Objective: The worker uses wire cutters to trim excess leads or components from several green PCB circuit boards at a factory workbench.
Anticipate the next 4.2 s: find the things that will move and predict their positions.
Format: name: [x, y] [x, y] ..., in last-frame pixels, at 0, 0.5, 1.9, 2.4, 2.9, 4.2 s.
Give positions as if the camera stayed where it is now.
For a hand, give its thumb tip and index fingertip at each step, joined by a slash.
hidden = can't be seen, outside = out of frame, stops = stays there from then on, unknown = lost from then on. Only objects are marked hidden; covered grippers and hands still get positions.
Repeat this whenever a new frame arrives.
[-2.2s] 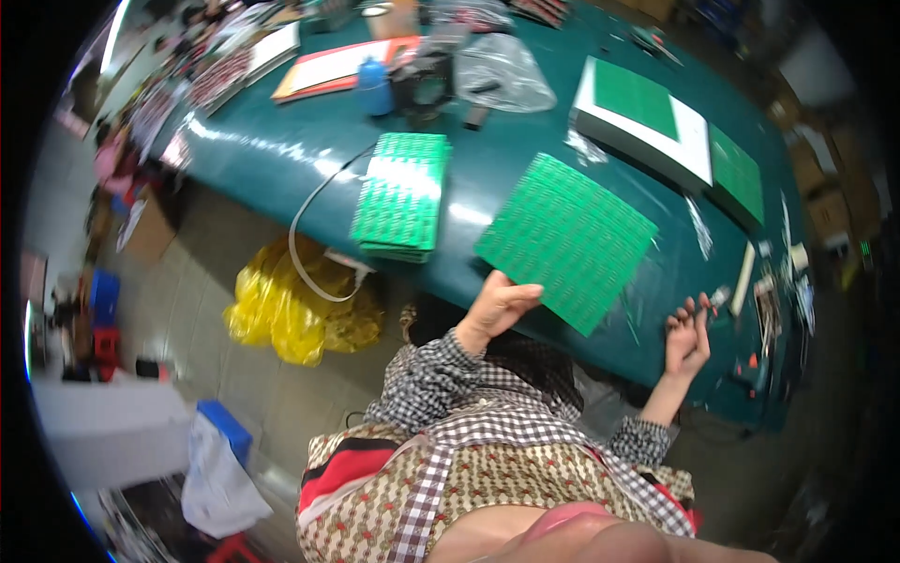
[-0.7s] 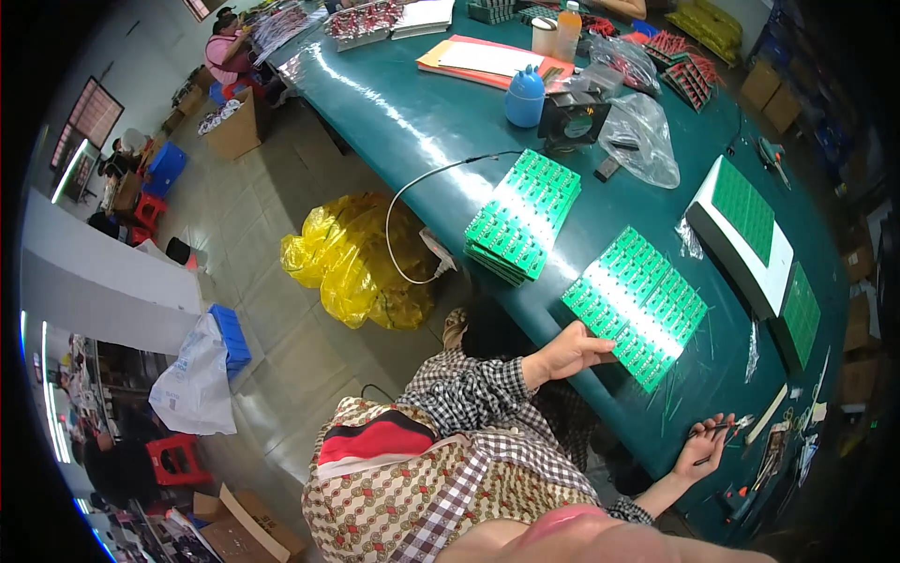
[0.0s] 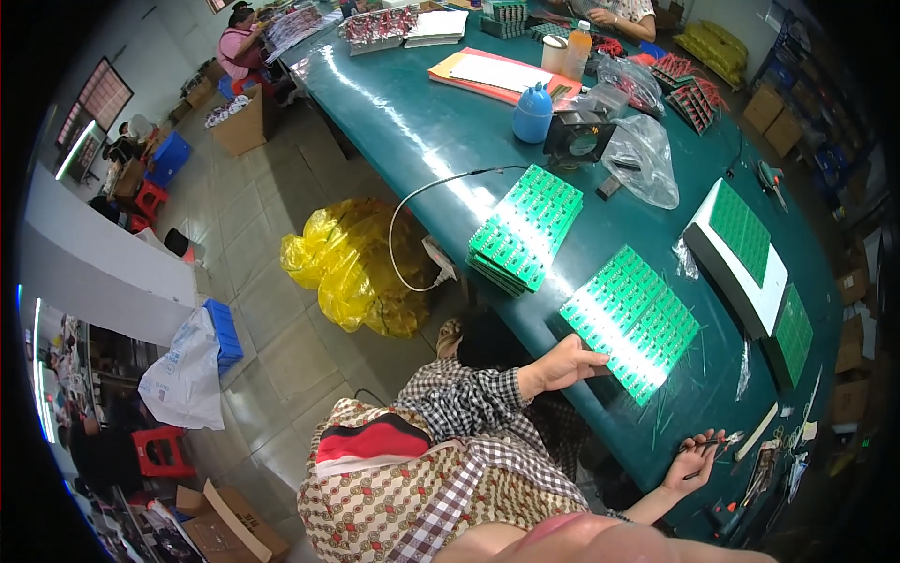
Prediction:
orange and black wire cutters: [714, 446] [714, 446] [714, 446] [714, 444] [690, 425] [636, 418]
right hand: [714, 450]/[723, 429] [714, 450]/[723, 429] [713, 451]/[721, 431] [713, 449]/[721, 428] [677, 429]/[692, 405] [625, 438]/[628, 412]

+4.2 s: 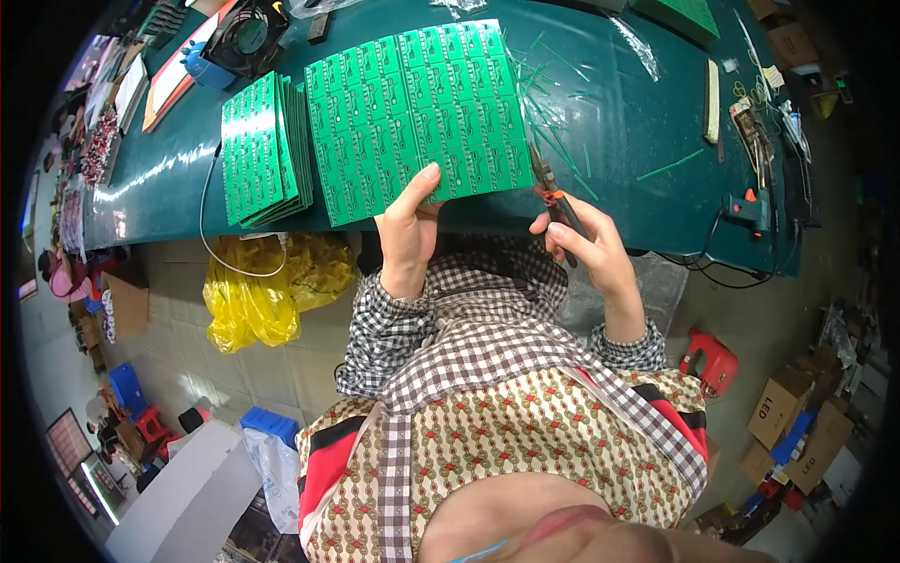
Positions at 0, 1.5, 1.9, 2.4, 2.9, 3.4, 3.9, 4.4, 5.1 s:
green circuit board panel: [418, 120] [430, 119] [423, 121] [440, 122] [442, 123] [445, 125] [445, 125] [447, 125] [438, 124]
orange and black wire cutters: [551, 193] [559, 167] [553, 154] [562, 136] [577, 116] [570, 113] [564, 110] [570, 106] [569, 125]
left hand: [431, 167]/[421, 140] [440, 174]/[422, 141] [480, 178]/[438, 143] [451, 182]/[432, 146] [454, 187]/[432, 150] [460, 188]/[443, 153] [459, 183]/[439, 147] stops
right hand: [555, 227]/[540, 191] [559, 200]/[545, 165] [549, 185]/[563, 143] [562, 164]/[546, 138] [572, 140]/[563, 114] [566, 139]/[552, 115] [559, 133]/[554, 104] [570, 124]/[556, 99] [570, 147]/[556, 122]

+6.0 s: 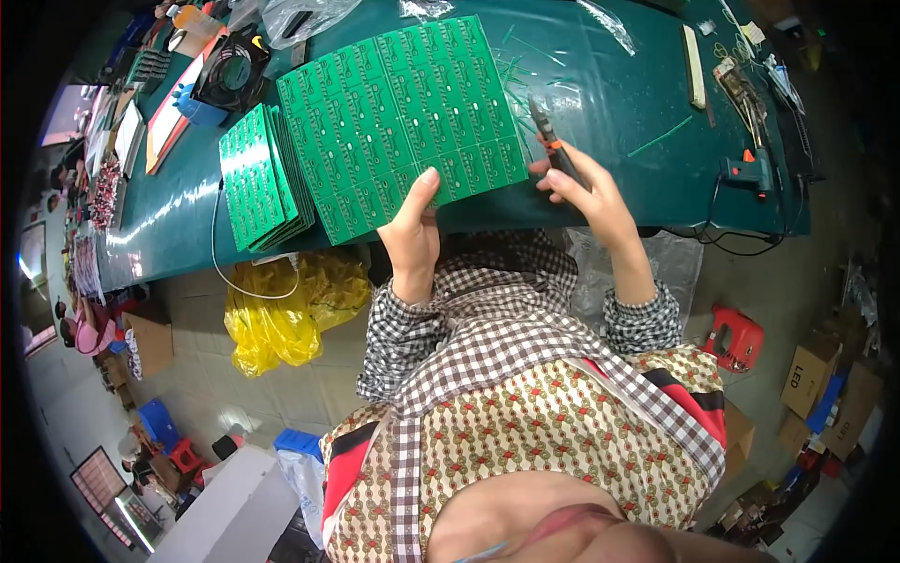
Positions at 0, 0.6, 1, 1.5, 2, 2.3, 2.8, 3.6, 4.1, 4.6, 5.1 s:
green circuit board panel: [402, 127] [397, 126] [400, 125] [386, 133] [432, 145] [453, 189] [388, 136] [395, 137] [383, 139] [418, 129] [423, 128]
orange and black wire cutters: [553, 146] [546, 193] [550, 204] [562, 165] [565, 72] [535, 72] [525, 126] [540, 198] [558, 175] [547, 156] [573, 125]
left hand: [434, 175]/[403, 147] [422, 172]/[395, 146] [423, 172]/[397, 147] [428, 170]/[399, 149] [372, 183]/[382, 140] [360, 152]/[407, 134] [440, 169]/[420, 140] [423, 178]/[406, 147] [453, 178]/[430, 152] [449, 178]/[435, 145] [455, 179]/[440, 147]
right hand: [549, 172]/[544, 138] [550, 219]/[542, 182] [549, 234]/[537, 200] [555, 189]/[565, 156] [589, 89]/[546, 73] [525, 101]/[515, 95] [499, 157]/[493, 130] [542, 231]/[528, 196] [550, 204]/[549, 163] [543, 184]/[538, 150] [564, 151]/[568, 119]

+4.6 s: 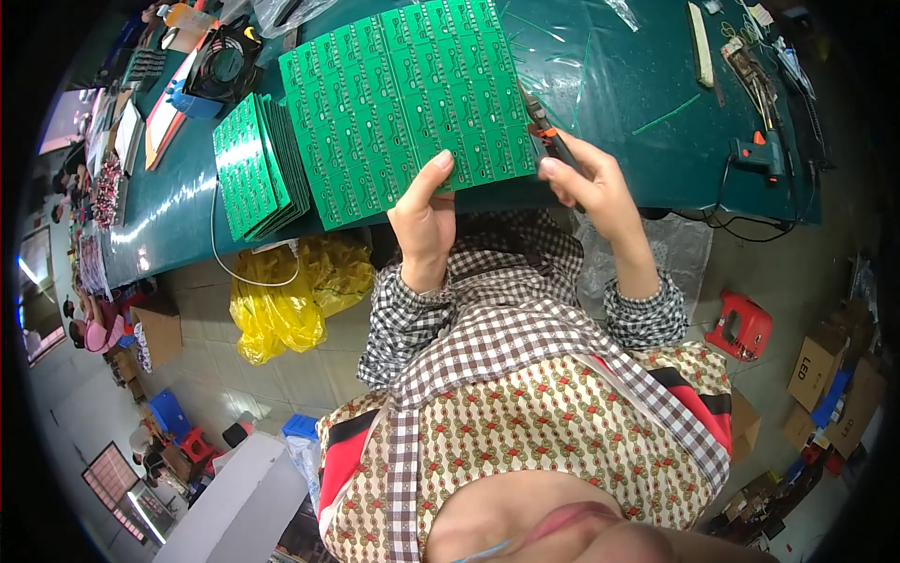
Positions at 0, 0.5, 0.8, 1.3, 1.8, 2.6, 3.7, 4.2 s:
green circuit board panel: [408, 110] [413, 109] [426, 109] [421, 118] [427, 111] [423, 109] [408, 140] [439, 126]
orange and black wire cutters: [546, 134] [572, 101] [557, 99] [542, 102] [550, 69] [576, 68] [504, 53] [570, 13]
green circuit board half panel: hidden hidden hidden hidden hidden hidden [470, 87] [538, 62]
left hand: [442, 159]/[427, 126] [448, 160]/[431, 128] [453, 167]/[440, 130] [495, 172]/[463, 139] [454, 168]/[440, 133] [469, 154]/[444, 125] [418, 131]/[408, 123] [434, 104]/[428, 91]
right hand: [541, 163]/[536, 128] [562, 128]/[568, 95] [562, 124]/[546, 98] [533, 130]/[551, 91] [553, 89]/[540, 71] [559, 85]/[576, 65] [478, 107]/[502, 49] [556, 51]/[549, 27]

